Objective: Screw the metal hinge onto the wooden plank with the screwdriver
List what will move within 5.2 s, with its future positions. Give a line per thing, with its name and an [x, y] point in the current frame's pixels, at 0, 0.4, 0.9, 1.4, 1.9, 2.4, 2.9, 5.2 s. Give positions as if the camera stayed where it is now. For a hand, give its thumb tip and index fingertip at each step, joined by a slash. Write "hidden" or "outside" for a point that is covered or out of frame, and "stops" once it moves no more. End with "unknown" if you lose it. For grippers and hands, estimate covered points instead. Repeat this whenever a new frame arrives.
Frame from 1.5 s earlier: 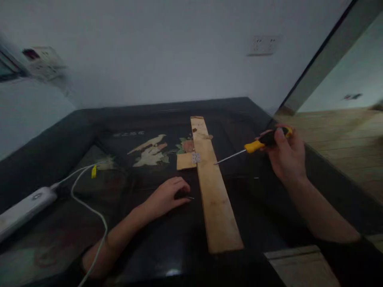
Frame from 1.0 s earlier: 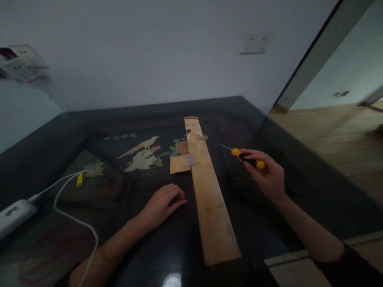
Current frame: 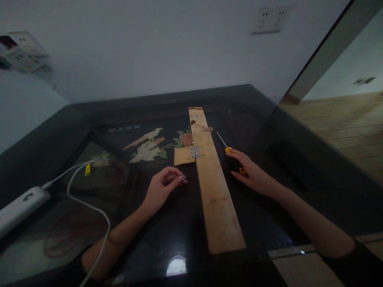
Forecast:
yellow and black screwdriver: [230, 152] [230, 152] [230, 152] [230, 152] [230, 152] [230, 152] [230, 152] [155, 114]
small metal screw: [185, 180] [191, 148] [182, 139] [187, 137] [191, 151] stops
left hand: [183, 177]/[181, 177] [191, 151]/[188, 148] [184, 137]/[175, 135] [189, 158]/[188, 143] [191, 166]/[191, 146] [192, 165]/[191, 148] [193, 164]/[192, 149] [163, 117]/[146, 95]
right hand: [232, 171]/[225, 155] [225, 150]/[219, 148] [176, 140]/[175, 140] [190, 129]/[189, 127] [191, 150]/[189, 150] [192, 152]/[190, 153] stops

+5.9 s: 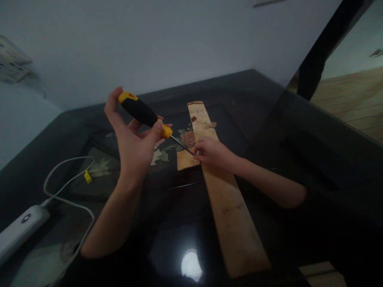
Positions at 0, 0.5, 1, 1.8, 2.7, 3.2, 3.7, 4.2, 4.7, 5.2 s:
left hand: [165, 123]/[126, 91] [169, 124]/[131, 89] [170, 128]/[133, 94] [169, 125]/[132, 89] [160, 122]/[126, 92] [162, 125]/[134, 90] [162, 127]/[132, 96] [160, 124]/[134, 96] [156, 122]/[133, 97] [152, 125]/[134, 89]
right hand: [195, 156]/[194, 157] [195, 157]/[194, 157] [194, 157]/[195, 157] [193, 166]/[194, 156] stops

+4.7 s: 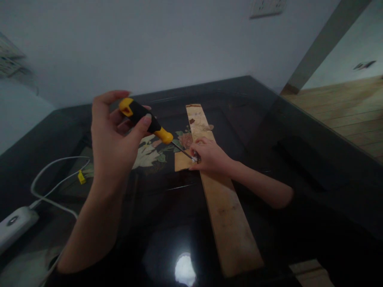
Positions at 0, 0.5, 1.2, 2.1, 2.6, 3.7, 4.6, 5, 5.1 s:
left hand: [154, 122]/[132, 97] [150, 126]/[133, 90] [152, 124]/[137, 92] [153, 127]/[137, 90] [151, 125]/[140, 89] [155, 129]/[140, 101] [148, 129]/[132, 100] [149, 128]/[135, 103] unknown

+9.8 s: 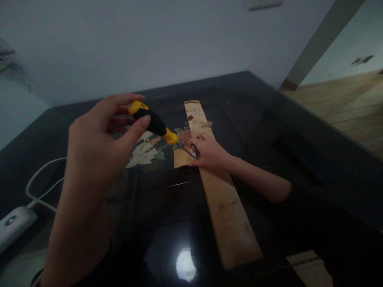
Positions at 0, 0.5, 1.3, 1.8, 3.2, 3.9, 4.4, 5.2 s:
yellow and black screwdriver: [160, 128] [156, 129] [155, 131] [154, 130] [142, 111] [268, 151] [276, 152] [268, 159]
left hand: [148, 123]/[142, 97] [147, 120]/[141, 100] [145, 122]/[139, 106] [143, 120]/[139, 105] [141, 115]/[122, 80] [255, 207]/[292, 206] [221, 210]/[231, 194] [219, 215]/[210, 187]
right hand: [189, 164]/[189, 150] [189, 164]/[189, 150] [190, 165]/[193, 156] [191, 162]/[194, 153] [198, 149]/[196, 156] [268, 163]/[250, 164] [274, 162]/[269, 155] [270, 167]/[268, 160]

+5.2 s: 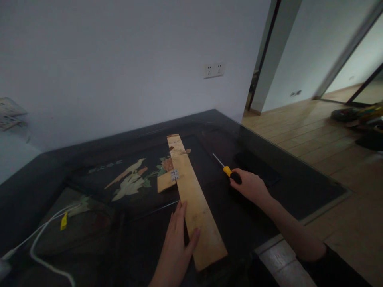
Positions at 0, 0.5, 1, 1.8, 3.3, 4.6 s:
wooden plank with hinged block: [190, 191] [190, 191] [190, 190] [202, 179] [209, 174] [208, 174]
left hand: [194, 227]/[186, 203] [193, 229]/[185, 204] [192, 227]/[183, 206] [209, 215]/[199, 194] [217, 208]/[209, 185] [238, 244]/[219, 192]
right hand: [231, 179]/[231, 174] [229, 183]/[231, 169] [206, 216]/[205, 195] [217, 207]/[210, 193] [239, 185]/[233, 178] [236, 189]/[226, 182]

